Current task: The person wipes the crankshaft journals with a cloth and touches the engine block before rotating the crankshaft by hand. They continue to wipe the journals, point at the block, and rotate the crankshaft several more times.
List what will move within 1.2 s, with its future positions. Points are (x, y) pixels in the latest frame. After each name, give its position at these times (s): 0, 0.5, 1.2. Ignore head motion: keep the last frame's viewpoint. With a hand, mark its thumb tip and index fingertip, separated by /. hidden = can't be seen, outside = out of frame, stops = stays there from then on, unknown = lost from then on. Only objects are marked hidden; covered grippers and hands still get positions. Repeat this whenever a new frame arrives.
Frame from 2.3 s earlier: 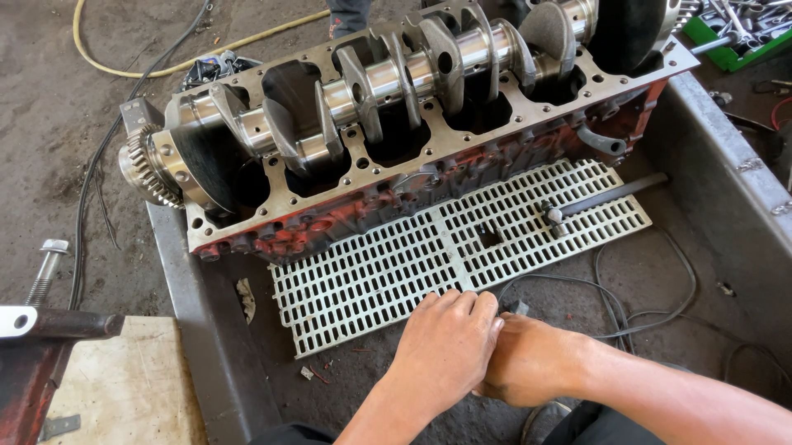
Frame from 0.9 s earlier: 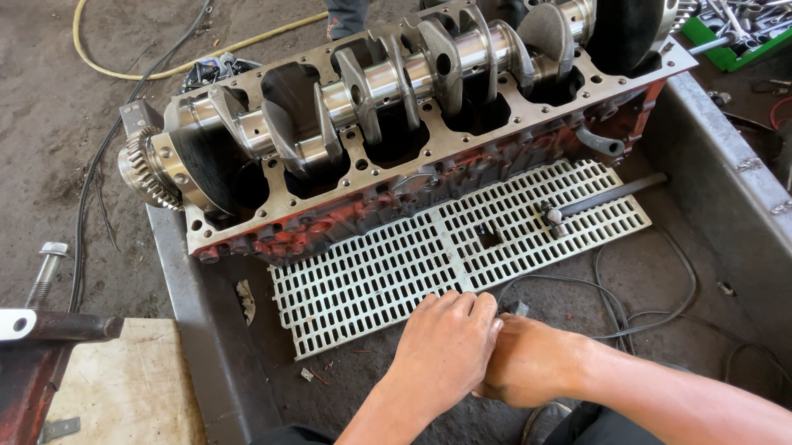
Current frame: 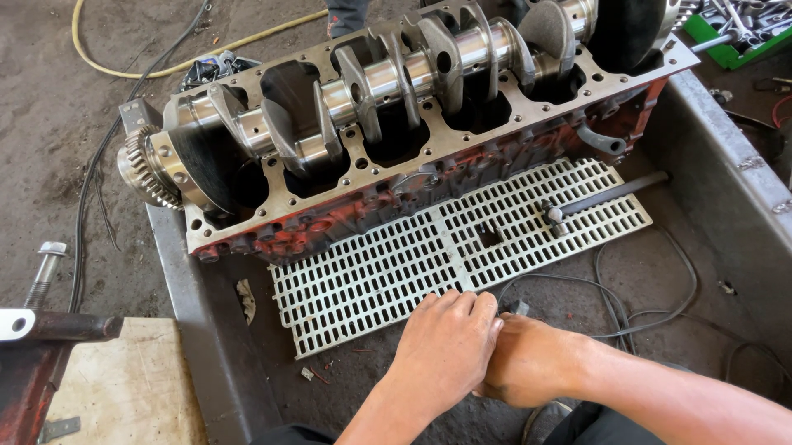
left hand: (498, 325)/(483, 320) (498, 325)/(483, 320) (478, 331)/(470, 318)
right hand: (482, 383)/(500, 380) (482, 384)/(499, 379) (481, 365)/(493, 355)

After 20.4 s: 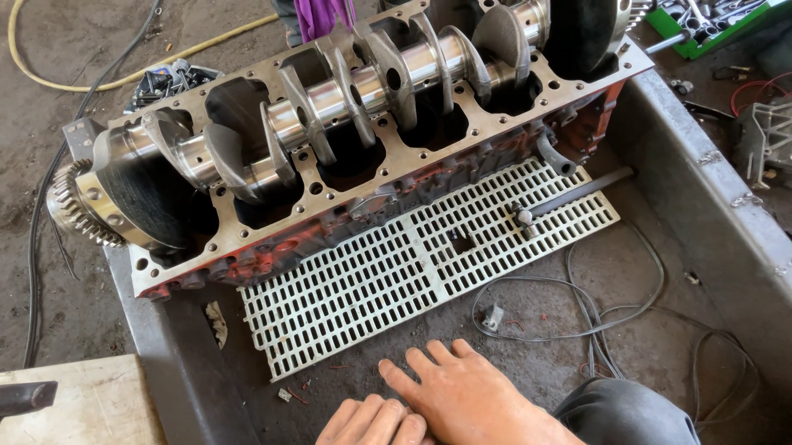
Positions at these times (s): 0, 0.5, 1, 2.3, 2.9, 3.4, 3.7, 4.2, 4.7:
left hand: (422, 420)/(406, 425) (431, 419)/(406, 419) (431, 430)/(405, 425) (431, 428)/(406, 423) (430, 427)/(405, 422) (430, 424)/(405, 422) (430, 424)/(405, 421) (432, 430)/(407, 417) (433, 434)/(406, 415)

